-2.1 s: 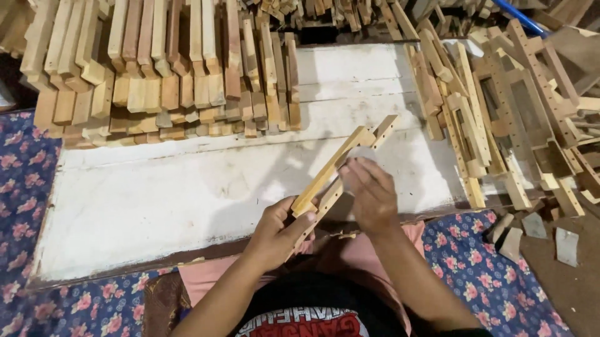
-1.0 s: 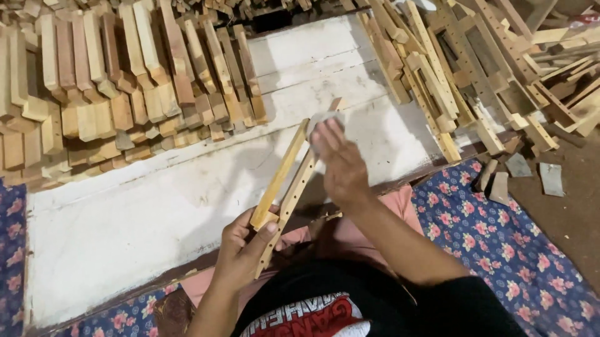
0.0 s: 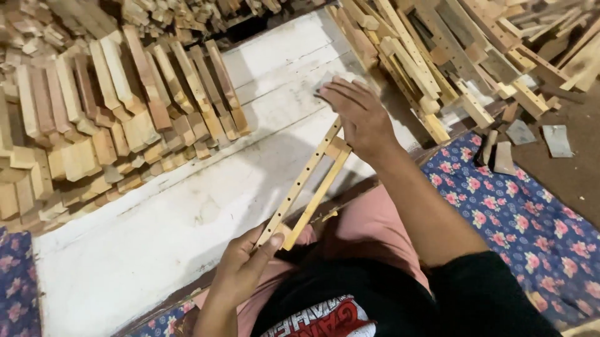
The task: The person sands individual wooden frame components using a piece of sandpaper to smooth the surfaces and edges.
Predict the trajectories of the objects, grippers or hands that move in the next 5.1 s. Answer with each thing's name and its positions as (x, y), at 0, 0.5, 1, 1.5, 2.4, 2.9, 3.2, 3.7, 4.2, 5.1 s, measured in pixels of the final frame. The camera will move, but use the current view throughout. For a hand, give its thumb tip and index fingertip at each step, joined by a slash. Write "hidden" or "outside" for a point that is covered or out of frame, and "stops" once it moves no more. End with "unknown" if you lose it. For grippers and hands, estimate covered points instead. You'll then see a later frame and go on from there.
grey sandpaper piece: (337, 87) (272, 198) (295, 160) (298, 146) (294, 137) (275, 160) (280, 155) (257, 179) (291, 152) (203, 80)
pale yellow wooden frame: (309, 183) (301, 167) (296, 167) (286, 171) (268, 184) (259, 166) (257, 177) (255, 170) (239, 167) (167, 90)
left hand: (277, 241)/(278, 225) (279, 237)/(283, 227) (280, 229)/(277, 213) (261, 226)/(250, 211) (258, 234)/(247, 224) (260, 231)/(248, 216) (256, 236)/(252, 223) (247, 228)/(261, 239) (239, 223)/(266, 213) (227, 171)/(230, 166)
right hand: (338, 107)/(321, 92) (288, 223)/(264, 212) (307, 172)/(283, 164) (313, 142)/(290, 136) (299, 149)/(288, 131) (276, 174)/(264, 162) (288, 164)/(273, 156) (272, 196)/(251, 188) (311, 152)/(297, 143) (176, 63)/(182, 69)

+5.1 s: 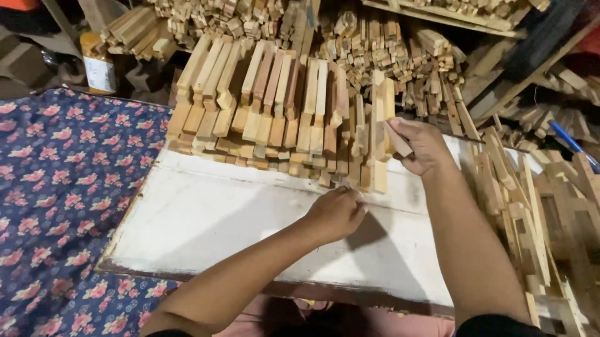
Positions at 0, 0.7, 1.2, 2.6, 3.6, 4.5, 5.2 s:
grey sandpaper piece: (398, 139) (355, 117) (416, 154) (415, 251) (396, 230) (375, 243) (395, 251)
pale yellow wooden frame: (381, 131) (347, 122) (342, 115) stops
reddish wooden frame: (589, 183) (589, 183) (589, 183) (560, 174) (451, 233) (432, 226) (477, 213)
left hand: (362, 209)/(358, 205) (337, 182)/(334, 182) (349, 204)/(349, 202) (402, 220)/(404, 212) (371, 255)/(377, 271) (363, 251)/(370, 265) (373, 251)/(373, 238)
right hand: (392, 118)/(390, 123) (350, 102)/(355, 107) (423, 141)/(421, 134) (415, 245)/(421, 220) (397, 250)/(386, 234) (382, 258)/(367, 239) (381, 268)/(374, 258)

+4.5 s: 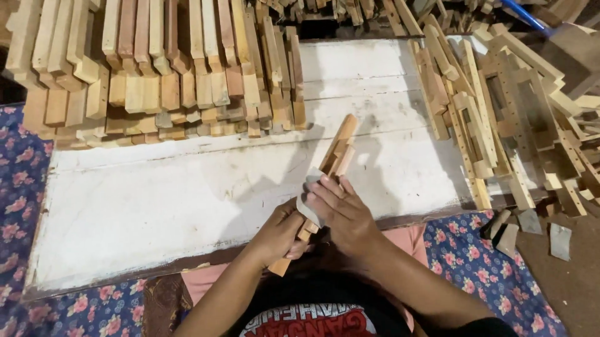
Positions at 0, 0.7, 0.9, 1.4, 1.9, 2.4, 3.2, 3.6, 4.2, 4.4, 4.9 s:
grey sandpaper piece: (312, 197) (334, 198) (357, 157) (348, 166) (301, 197) (313, 178) (317, 176) (310, 186) (413, 135) (388, 134) (379, 135)
reddish wooden frame: (319, 187) (340, 170) (338, 177) (323, 185) (316, 191) (308, 193) (317, 193) (316, 191) (329, 206) (333, 214) (332, 211)
left hand: (306, 206)/(319, 216) (309, 206)/(312, 190) (316, 210)/(318, 194) (300, 204)/(322, 202) (285, 206)/(313, 204) (286, 193)/(311, 236) (291, 201)/(313, 208) (289, 204)/(309, 201) (306, 222)/(317, 205) (310, 232)/(323, 212) (308, 232)/(324, 208)
right hand: (322, 210)/(304, 194) (324, 220)/(314, 212) (350, 171)/(343, 164) (348, 178)/(338, 164) (304, 217)/(286, 202) (320, 197)/(306, 190) (320, 208)/(315, 206) (313, 225)/(300, 217) (407, 160)/(398, 144) (391, 144)/(377, 128) (377, 150)/(365, 140)

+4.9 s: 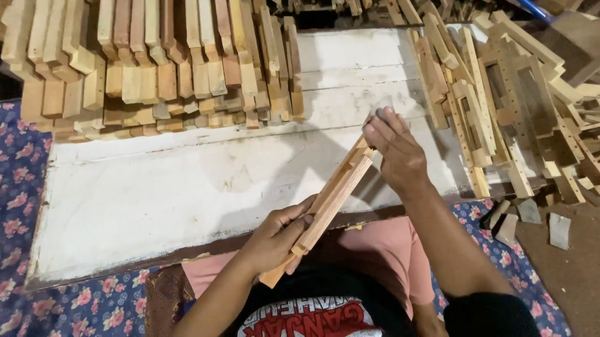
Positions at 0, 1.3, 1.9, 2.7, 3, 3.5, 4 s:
grey sandpaper piece: (378, 122) (308, 180) (332, 145) (313, 166) (307, 175) (298, 177) (342, 145)
reddish wooden frame: (330, 198) (326, 177) (328, 179) (322, 166) (320, 168) (316, 159) (317, 166)
left hand: (307, 220)/(323, 197) (304, 220)/(304, 218) (310, 221)/(307, 199) (298, 223)/(299, 215) (300, 225)/(294, 198) (280, 211)/(277, 172) (284, 207)/(273, 176)
right hand: (376, 137)/(364, 127) (307, 210)/(291, 201) (323, 157)/(315, 154) (320, 206)/(302, 178) (310, 198)/(290, 181) (294, 231)/(288, 192) (338, 164)/(325, 149)

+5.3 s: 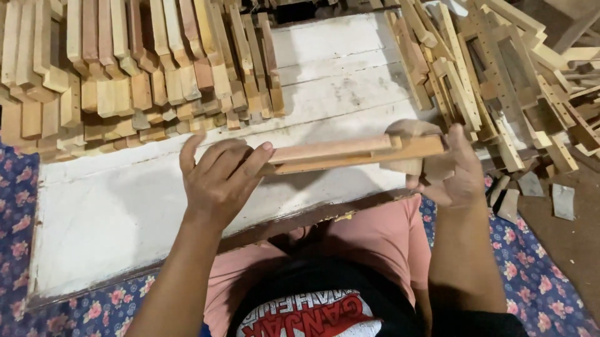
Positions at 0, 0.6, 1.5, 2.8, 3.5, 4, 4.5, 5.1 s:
grey sandpaper piece: (408, 145) (337, 196) (325, 149) (368, 113) (409, 75) (341, 139) (362, 107) (372, 104)
reddish wooden frame: (337, 153) (303, 130) (330, 164) (327, 184) (331, 172) (313, 186) (319, 176) (320, 172)
left hand: (267, 156)/(274, 143) (298, 169)/(296, 147) (301, 197)/(318, 186) (289, 214)/(306, 200) (294, 228)/(298, 214) (290, 231)/(286, 216) (294, 229)/(277, 213) (281, 222)/(273, 203)
right hand: (466, 118)/(409, 130) (344, 190)/(335, 206) (329, 170)/(320, 159) (369, 129)/(356, 116) (411, 118)/(405, 83) (343, 150)/(332, 144) (365, 125)/(351, 111) (378, 125)/(374, 110)

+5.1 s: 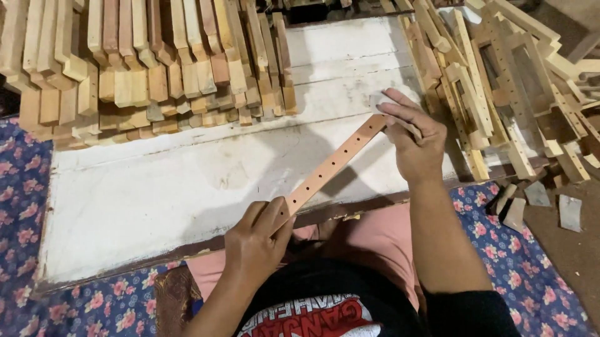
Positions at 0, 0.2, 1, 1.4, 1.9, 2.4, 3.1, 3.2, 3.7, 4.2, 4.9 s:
grey sandpaper piece: (382, 103) (427, 105) (291, 198) (300, 208) (368, 137) (380, 111) (397, 114) (396, 119) (315, 94) (246, 40) (259, 39)
reddish wooden frame: (328, 168) (348, 170) (326, 160) (323, 163) (316, 171) (326, 172) (321, 167) (308, 149) (293, 62) (238, 47) (253, 42)
left hand: (287, 217)/(280, 198) (306, 241)/(287, 199) (294, 225)/(280, 188) (291, 233)/(279, 192) (286, 228)/(276, 198) (287, 222)/(283, 196) (283, 222)/(278, 196) (279, 213)/(273, 186) (309, 150)/(277, 112) (283, 132)/(271, 111) (282, 154)/(274, 124)
right hand: (388, 125)/(384, 109) (418, 120)/(429, 113) (301, 212)/(295, 194) (295, 229)/(298, 198) (370, 155)/(360, 139) (376, 149)/(371, 125) (409, 124)/(395, 110) (413, 131)/(403, 122) (298, 75)/(308, 80) (221, 19)/(245, 25) (243, 6)/(263, 16)

